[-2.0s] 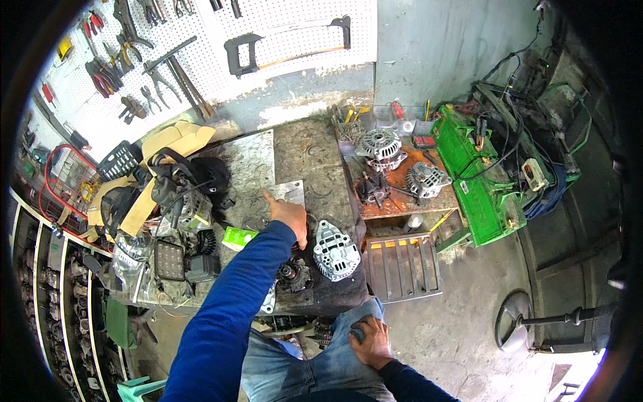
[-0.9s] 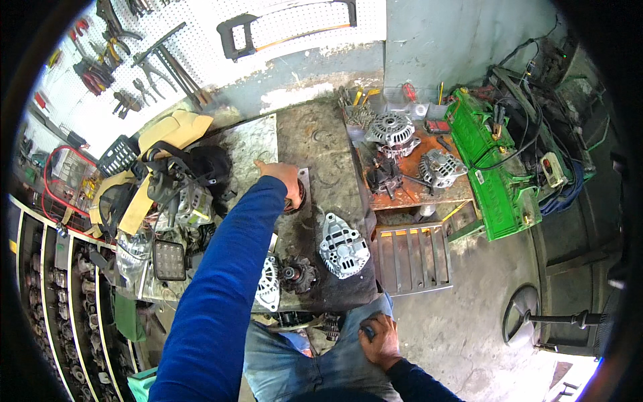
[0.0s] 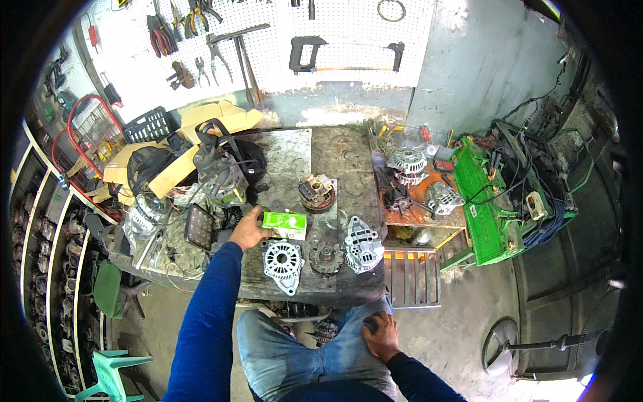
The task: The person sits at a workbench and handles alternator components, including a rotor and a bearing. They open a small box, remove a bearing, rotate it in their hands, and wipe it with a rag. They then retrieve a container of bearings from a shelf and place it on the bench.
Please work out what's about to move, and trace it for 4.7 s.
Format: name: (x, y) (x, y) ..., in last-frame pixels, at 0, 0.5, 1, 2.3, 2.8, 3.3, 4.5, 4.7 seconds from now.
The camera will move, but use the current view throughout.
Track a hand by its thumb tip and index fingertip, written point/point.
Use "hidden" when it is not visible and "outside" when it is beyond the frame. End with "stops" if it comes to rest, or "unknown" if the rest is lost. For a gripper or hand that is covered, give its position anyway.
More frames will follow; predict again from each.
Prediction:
small green and white box: (284, 225) (307, 221) (314, 220) (290, 200) (258, 221) (251, 240) (281, 209) (281, 209)
square metal bearing retainer plate: hidden hidden hidden (307, 232) (307, 232) (307, 232) (307, 232) (299, 243)
left hand: (274, 234)/(267, 213) (286, 227)/(286, 203) (310, 220)/(310, 195) (283, 189)/(270, 172) (252, 230)/(234, 217) (241, 260)/(221, 239) (301, 246)/(303, 230) (302, 239)/(306, 228)

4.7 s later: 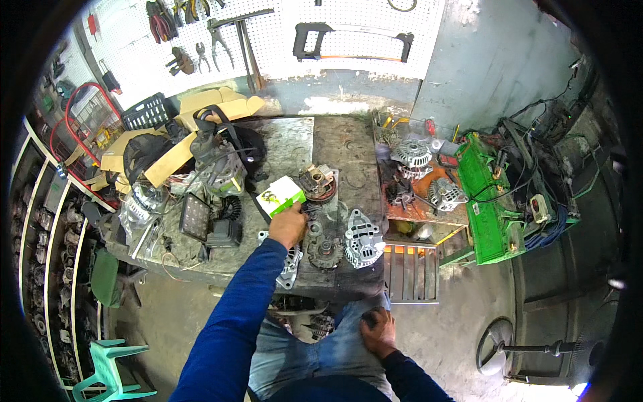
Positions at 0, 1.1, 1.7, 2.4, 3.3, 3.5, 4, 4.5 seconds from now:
square metal bearing retainer plate: (298, 235) (257, 285) (254, 347) hidden hidden hidden hidden hidden
dark-framed eyeglasses: hidden hidden hidden (317, 345) (319, 368) (322, 374) (306, 363) outside
left hand: (300, 231)/(305, 219) (246, 278)/(257, 278) (245, 334)/(259, 318) (276, 370)/(270, 346) (303, 383)/(295, 372) (304, 375)/(298, 372) (279, 378)/(279, 364) outside
right hand: (361, 323)/(365, 317) (361, 323)/(366, 315) outside (348, 366)/(352, 313) (334, 372)/(331, 363) (339, 377)/(337, 369) (340, 360)/(337, 351) outside

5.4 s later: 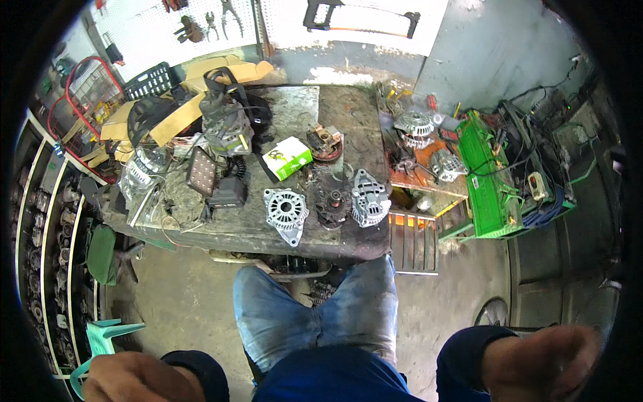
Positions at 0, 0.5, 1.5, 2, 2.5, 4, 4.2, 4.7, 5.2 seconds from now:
dark alternator rotor with shaft: (333, 202) (333, 202) (333, 202) (332, 207) (333, 206) (317, 201) (312, 213) (317, 235) (316, 242)
dark round alternator pulley: hidden hidden hidden hidden hidden (335, 224) (331, 237) (345, 263) (351, 277)

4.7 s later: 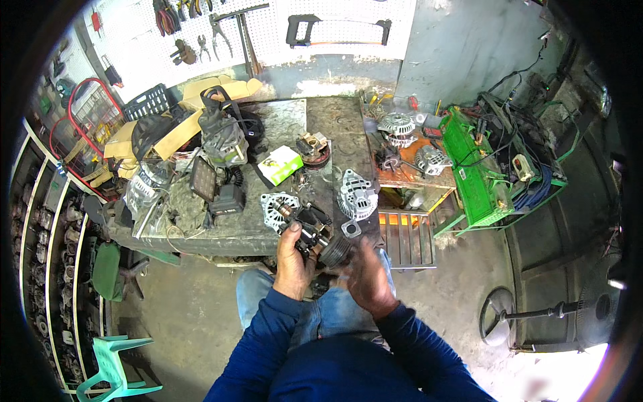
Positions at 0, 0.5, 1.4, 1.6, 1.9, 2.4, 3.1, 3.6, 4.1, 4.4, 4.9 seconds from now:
dark alternator rotor with shaft: (309, 227) (308, 230) (282, 252) (301, 270) (344, 306) (364, 314) (370, 307) stops
dark round alternator pulley: (337, 250) (341, 260) (321, 223) stops
left hand: (293, 224)/(308, 216) (291, 231)/(310, 218) (247, 244)/(290, 236) (283, 261)/(312, 252) (348, 326)/(349, 299) (367, 330)/(354, 304) (256, 385)/(257, 388) outside outside/(279, 401) outside outside
right hand: (340, 256)/(333, 238) (362, 254)/(340, 243) (320, 235)/(322, 212) (343, 255)/(345, 241) (369, 290)/(363, 275) (371, 314)/(368, 304) (380, 304)/(383, 295) stops

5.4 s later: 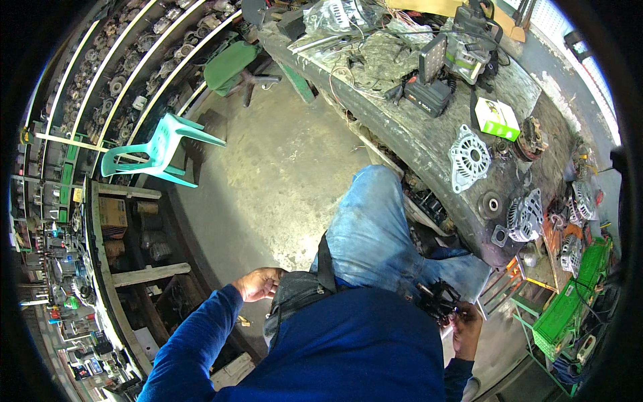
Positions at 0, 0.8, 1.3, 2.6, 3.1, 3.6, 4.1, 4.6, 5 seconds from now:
dark alternator rotor with shaft: (438, 300) (441, 303) (436, 307) (445, 300) (445, 304) (428, 299) (427, 291) stops
left hand: (279, 274)/(289, 279) (277, 283)/(288, 291) (287, 261)/(291, 263) (309, 266)/(318, 261) (375, 202)/(372, 182) (437, 282)/(448, 267) (419, 310)/(448, 280) stops
right hand: (448, 313)/(455, 307) (453, 315)/(458, 309) (450, 316)/(455, 311) (454, 315)/(459, 309) (456, 316)/(462, 311) (441, 315)/(444, 309) (443, 315)/(450, 303) (474, 315)/(441, 324) (460, 312)/(436, 323)

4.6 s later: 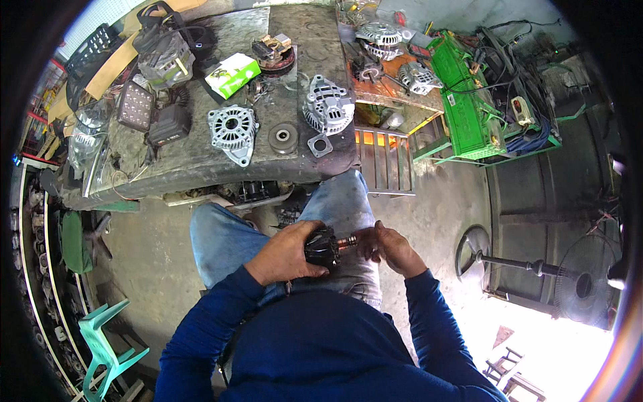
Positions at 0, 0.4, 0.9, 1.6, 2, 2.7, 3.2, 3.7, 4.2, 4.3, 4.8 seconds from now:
dark alternator rotor with shaft: (321, 247) (321, 246) (320, 245) (320, 245) (320, 246) (323, 244) (190, 164) (193, 138) stops
small metal spacer ring: hidden hidden hidden hidden hidden hidden hidden (256, 88) (249, 111) (247, 117) (237, 157)
small dark bearing: (359, 239) (359, 239) (359, 239) (358, 240) (361, 235) (366, 225) (367, 221) (367, 224) (366, 221) stops
left hand: (324, 271)/(320, 225) (324, 271)/(318, 224) (324, 270)/(318, 223) (323, 270)/(318, 223) (323, 271)/(318, 224) (324, 268)/(319, 222) (209, 173)/(178, 166) (208, 144)/(170, 137) (263, 97)/(249, 93) (261, 96)/(248, 94) (221, 162)/(238, 146)
right hand: (376, 219)/(363, 254) (364, 230)/(361, 257) (353, 248)/(352, 235) (355, 243)/(356, 247) (378, 223)/(361, 223) (361, 222)/(358, 224) (356, 220)/(358, 222) (355, 221)/(358, 224) (356, 218)/(357, 222) stops

